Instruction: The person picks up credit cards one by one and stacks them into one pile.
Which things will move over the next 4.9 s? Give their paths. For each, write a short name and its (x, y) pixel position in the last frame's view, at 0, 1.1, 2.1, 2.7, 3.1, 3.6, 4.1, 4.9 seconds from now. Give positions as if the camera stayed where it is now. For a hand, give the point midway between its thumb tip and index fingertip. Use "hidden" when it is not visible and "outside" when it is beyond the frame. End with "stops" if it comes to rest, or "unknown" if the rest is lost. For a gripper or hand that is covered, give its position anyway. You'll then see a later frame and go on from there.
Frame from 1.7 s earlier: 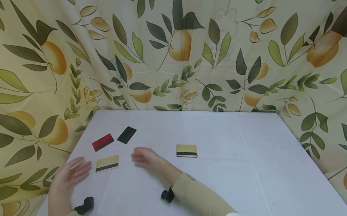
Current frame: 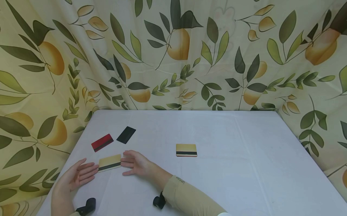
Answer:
gold card with black stripe: (110, 163) (113, 161) (118, 159) (122, 154) (127, 150) (134, 145) (145, 142) (166, 142)
left hand: (97, 160) (102, 159) (112, 159) (118, 155) (122, 153) (130, 147) (142, 145) (163, 144)
right hand: (131, 152) (133, 152) (135, 154) (139, 150) (143, 147) (150, 144) (162, 143) (182, 144)

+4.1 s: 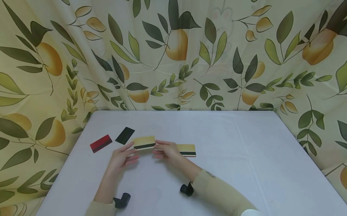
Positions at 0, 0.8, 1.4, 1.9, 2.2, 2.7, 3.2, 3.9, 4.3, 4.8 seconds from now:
gold card with black stripe: (144, 143) (165, 143) (177, 144) (183, 147) (185, 148) stops
left hand: (141, 146) (161, 144) (174, 146) (180, 148) (182, 149) (182, 150) (182, 150) (182, 151) (182, 151) (174, 148)
right hand: (161, 143) (181, 144) (193, 146) (199, 149) (200, 149) (201, 151) (201, 152) (201, 153) (201, 153) (202, 147)

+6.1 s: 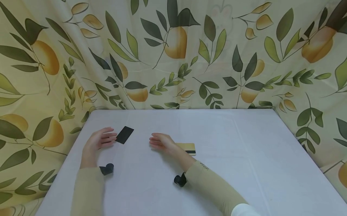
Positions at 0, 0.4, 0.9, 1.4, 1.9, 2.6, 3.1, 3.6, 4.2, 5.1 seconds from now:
black card: (124, 135) (124, 135) (124, 135) (125, 134) (126, 136) (125, 136) (126, 136) (128, 136) (132, 135) (141, 132)
left hand: (119, 129) (116, 127) (116, 127) (120, 128) (121, 130) (124, 133) (125, 134) (127, 135) (131, 135) (140, 134)
right hand: (159, 135) (150, 134) (148, 134) (145, 134) unknown

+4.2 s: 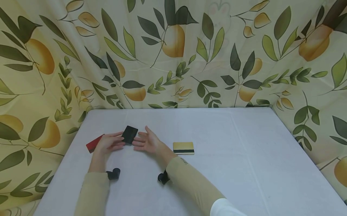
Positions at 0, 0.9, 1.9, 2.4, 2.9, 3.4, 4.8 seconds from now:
black card: (130, 134) (139, 132) (157, 145) (163, 141) (169, 137) (179, 141) (183, 148)
left hand: (129, 135) (138, 134) (156, 143) (159, 139) (167, 140) (176, 143) (181, 146)
right hand: (148, 129) (154, 129) (171, 140) (178, 138) (184, 138) (194, 143) (198, 145)

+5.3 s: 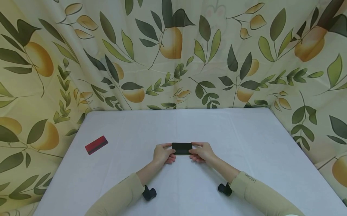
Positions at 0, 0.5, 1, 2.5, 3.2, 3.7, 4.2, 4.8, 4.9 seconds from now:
left hand: (180, 147) (180, 147) (180, 147) (135, 138) (100, 136) (94, 135) (91, 134) (96, 136) (98, 137)
right hand: (196, 147) (197, 147) (197, 147) (172, 137) (150, 142) (136, 143) (133, 142) stops

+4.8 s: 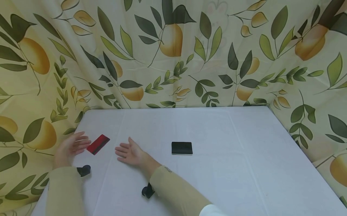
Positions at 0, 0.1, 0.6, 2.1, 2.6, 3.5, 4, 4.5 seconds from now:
red card with black stripe: (98, 145) (100, 145) (106, 145) (113, 145) (114, 145) (116, 147) (120, 143) (127, 138)
left hand: (95, 135) (96, 136) (103, 137) (105, 139) (107, 141) (114, 144) (120, 143) (126, 140)
right hand: (130, 141) (130, 141) (126, 142) (132, 141) (133, 140) (135, 139) (137, 137) (142, 135)

